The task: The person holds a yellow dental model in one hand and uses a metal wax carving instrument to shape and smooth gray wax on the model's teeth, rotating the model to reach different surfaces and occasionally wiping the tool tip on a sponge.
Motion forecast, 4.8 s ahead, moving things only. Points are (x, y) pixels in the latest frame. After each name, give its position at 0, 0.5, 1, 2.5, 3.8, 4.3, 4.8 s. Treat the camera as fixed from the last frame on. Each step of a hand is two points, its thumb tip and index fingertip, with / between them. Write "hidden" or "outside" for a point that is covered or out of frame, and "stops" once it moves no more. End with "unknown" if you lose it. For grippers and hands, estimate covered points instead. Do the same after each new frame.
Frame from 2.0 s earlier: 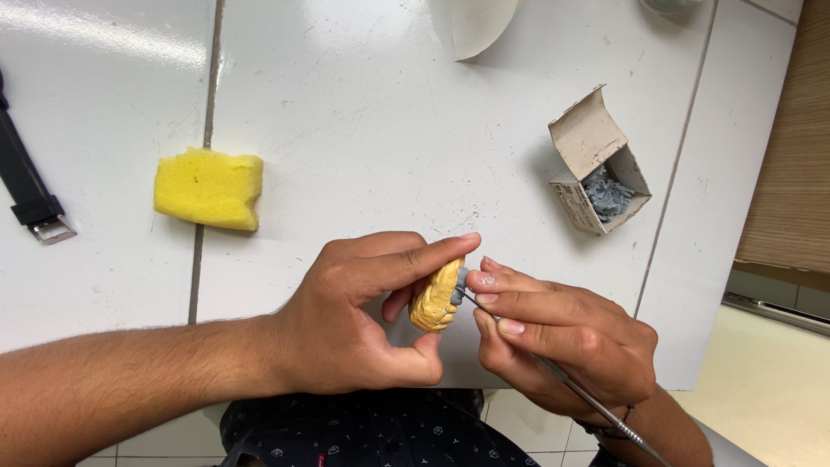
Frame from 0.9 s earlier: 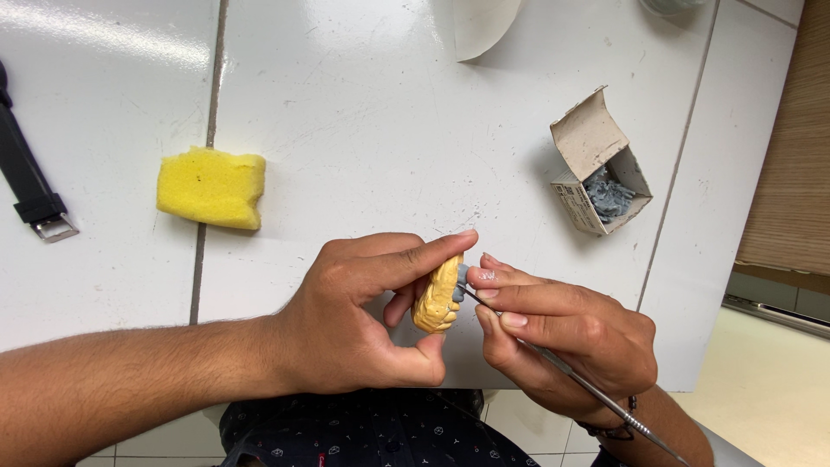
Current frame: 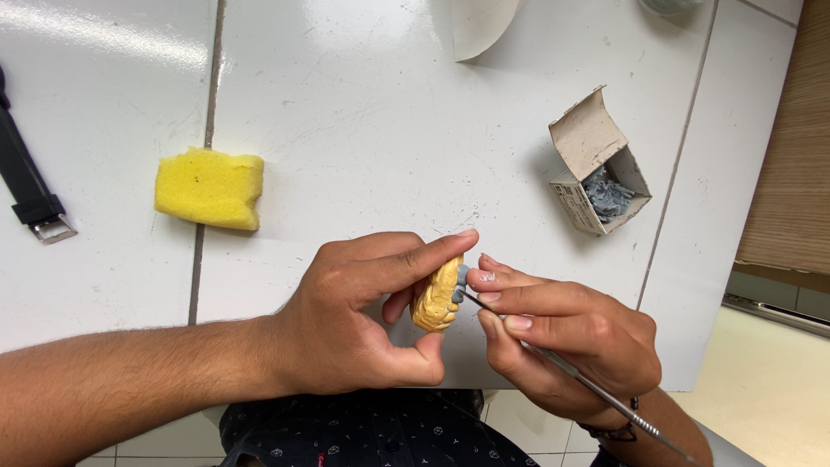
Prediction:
yellow dental model with gray wax: (438, 294) (422, 297) (450, 309) (432, 313) (446, 276) stops
metal wax carving instrument: (577, 376) (563, 384) (664, 314) (653, 300) (599, 349) (599, 351) (586, 358)
left hand: (432, 339)/(477, 229) (417, 342)/(463, 230) (421, 356)/(496, 258) (385, 357)/(497, 280) (464, 308)/(433, 238) (460, 311)/(430, 241) (455, 314)/(426, 243)
right hand: (480, 316)/(513, 314) (464, 318)/(496, 317) (577, 256)/(563, 248) (578, 234)/(557, 235) (493, 297)/(514, 288) (483, 299)/(506, 289) (476, 300)/(503, 289)

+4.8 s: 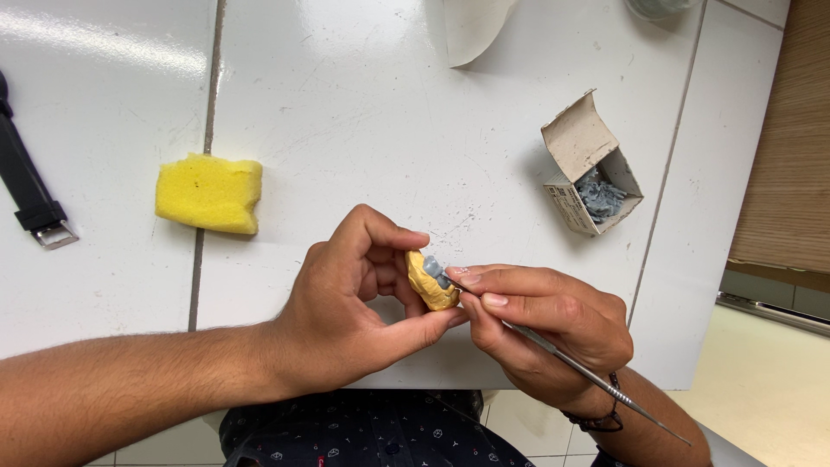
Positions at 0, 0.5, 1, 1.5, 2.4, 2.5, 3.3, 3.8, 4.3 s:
yellow dental model with gray wax: (431, 282) (430, 280) (424, 278) (422, 276) (419, 271) (418, 271) (413, 260) (408, 273) (405, 276)
metal wax carving instrument: (568, 361) (567, 359) (557, 364) (556, 360) (563, 332) (588, 309) (593, 313) (606, 279) (555, 326)
left hand: (443, 315)/(417, 246) (446, 316)/(419, 245) (438, 313)/(414, 245) (438, 308)/(414, 241) (437, 312)/(413, 238) (435, 313)/(414, 235) (417, 309)/(446, 207) (406, 304)/(456, 228) (407, 303)/(441, 197)
right hand: (464, 302)/(490, 291) (464, 302)/(492, 289) (455, 305)/(478, 292) (455, 297)/(482, 287) (479, 264)/(502, 260) (503, 237)/(526, 236) (501, 256)/(524, 246) (502, 206)/(524, 201) (501, 295)/(477, 263)

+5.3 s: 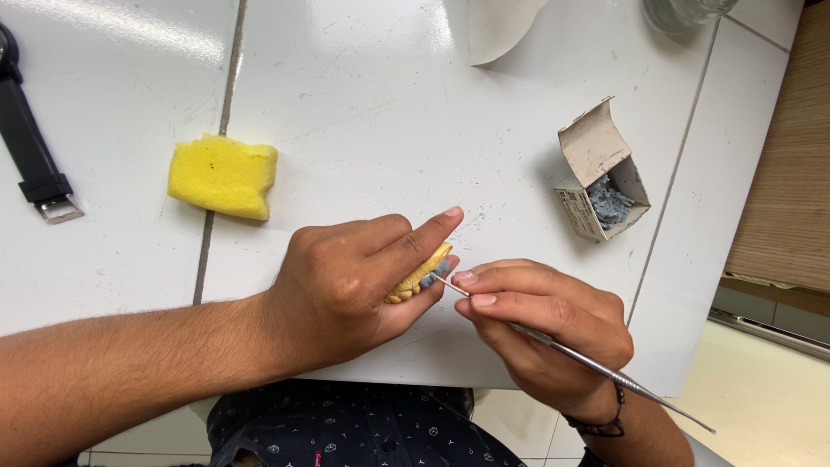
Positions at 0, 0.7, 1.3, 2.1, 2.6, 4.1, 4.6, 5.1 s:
yellow dental model with gray wax: (420, 275) (422, 278) (428, 273) (427, 273) (424, 271) (421, 270) (422, 289) (419, 300)
metal wax carving instrument: (573, 354) (548, 369) (556, 356) (550, 360) (544, 356) (536, 356) (639, 293) (629, 295)
left hand: (441, 279)/(458, 213) (438, 280)/(460, 216) (439, 278)/(461, 222) (439, 275)/(457, 223) (432, 276)/(452, 225) (431, 283)/(450, 225) (447, 314)/(464, 299) (428, 323)/(460, 314)
right hand: (463, 307)/(483, 292) (453, 302)/(481, 304) (457, 300)/(485, 304) (454, 300)/(478, 300) (452, 297)/(474, 300) (451, 303)/(471, 303) (565, 235)/(527, 208) (585, 241)/(521, 215)

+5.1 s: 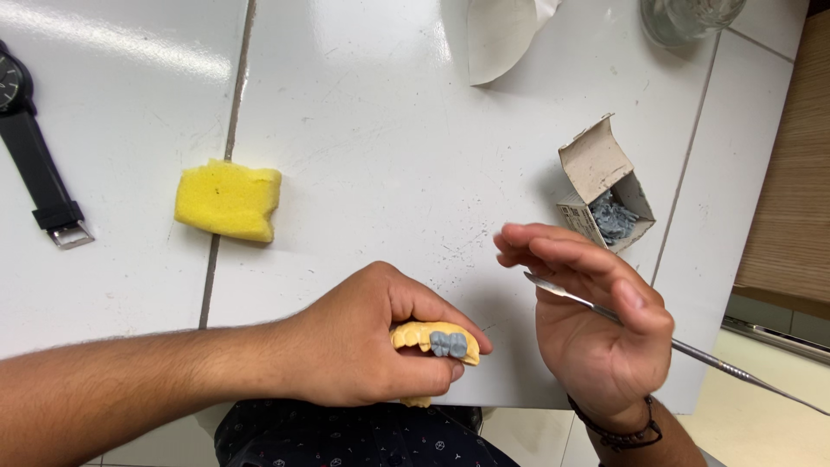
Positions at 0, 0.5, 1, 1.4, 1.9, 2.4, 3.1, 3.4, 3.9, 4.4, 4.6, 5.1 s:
yellow dental model with gray wax: (434, 344) (428, 310) (415, 286) (418, 303) (420, 301) (418, 307) (419, 307) (421, 307) (425, 309) (425, 320) (422, 329) (414, 306)
metal wax carving instrument: (674, 344) (606, 305) (582, 355) (555, 384) (559, 381) (560, 383) (558, 380) (559, 380) (562, 379) (647, 332) (653, 333) (572, 338)
left hand: (446, 373)/(480, 358) (446, 336)/(468, 323) (455, 311)/(451, 278) (438, 309)/(443, 282) (439, 313)/(440, 282) (438, 320)/(426, 298) (428, 320)/(416, 301) (429, 321)/(417, 301) (428, 306)/(415, 299) (454, 332)/(450, 316) (450, 349)/(442, 333) (458, 348)/(430, 310)
right hand: (620, 280)/(546, 248) (545, 260)/(533, 247) (496, 303)/(501, 292) (458, 322)/(484, 322) (456, 323)/(483, 326) (453, 320)/(484, 330) (451, 324)/(479, 336) (452, 324)/(480, 336) (453, 324)/(480, 335) (556, 267)/(534, 259) (586, 277)/(529, 256) (493, 316)/(494, 294)

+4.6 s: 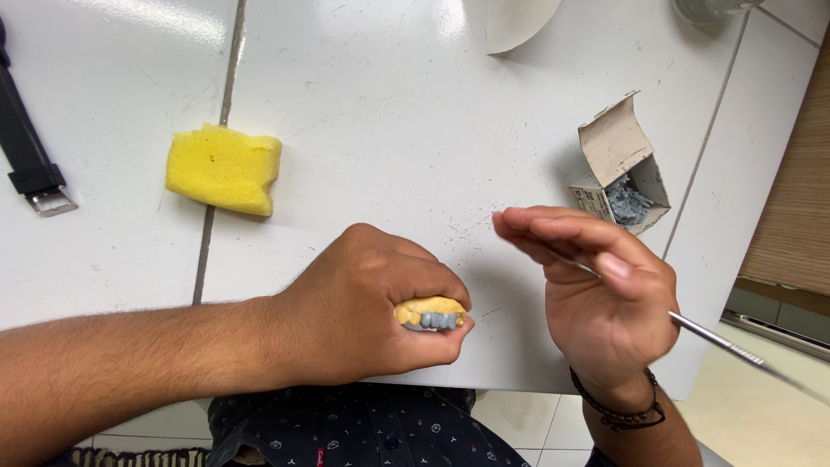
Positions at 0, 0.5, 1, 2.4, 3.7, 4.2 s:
yellow dental model with gray wax: (431, 314) (423, 289) (424, 330) (422, 339) (424, 331) (423, 348)
metal wax carving instrument: (683, 322) (595, 326) (583, 377) (578, 382) (550, 390) (598, 338)
left hand: (461, 336)/(452, 318) (471, 334)/(440, 294) (437, 341)/(469, 285) (440, 359)/(485, 290) (439, 347)/(483, 278) (444, 338)/(493, 286)
right hand: (609, 261)/(548, 237) (508, 300)/(509, 277) (466, 346)/(495, 340) (453, 349)/(482, 347) (454, 350)/(480, 339) (518, 293)/(544, 287)

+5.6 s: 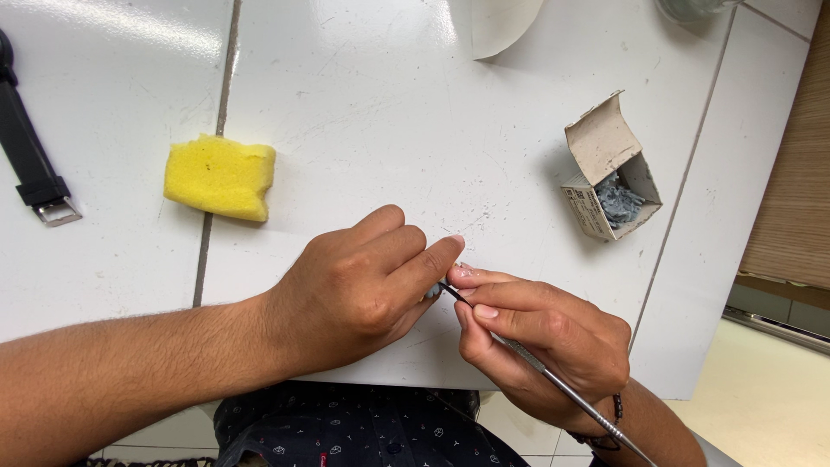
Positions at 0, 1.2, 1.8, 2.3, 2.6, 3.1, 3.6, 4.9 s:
yellow dental model with gray wax: (434, 289) (438, 289) (436, 292) (436, 288) (441, 297) (441, 293) (433, 284) (426, 269)
metal wax carving instrument: (551, 376) (555, 371) (551, 373) (550, 379) (617, 362) (549, 379) (647, 352) (591, 300)
left hand: (436, 288)/(456, 243) (436, 284)/(457, 244) (437, 286)/(453, 248) (433, 294)/(455, 248) (445, 314)/(469, 257) (442, 280)/(460, 245) (455, 307)/(469, 267) (437, 290)/(447, 234)
right hand: (455, 307)/(484, 309) (462, 307)/(489, 311) (461, 310)/(484, 313) (462, 318)/(489, 322) (513, 306)/(542, 294) (460, 322)/(485, 317) (564, 283)/(545, 266) (519, 302)/(504, 271)

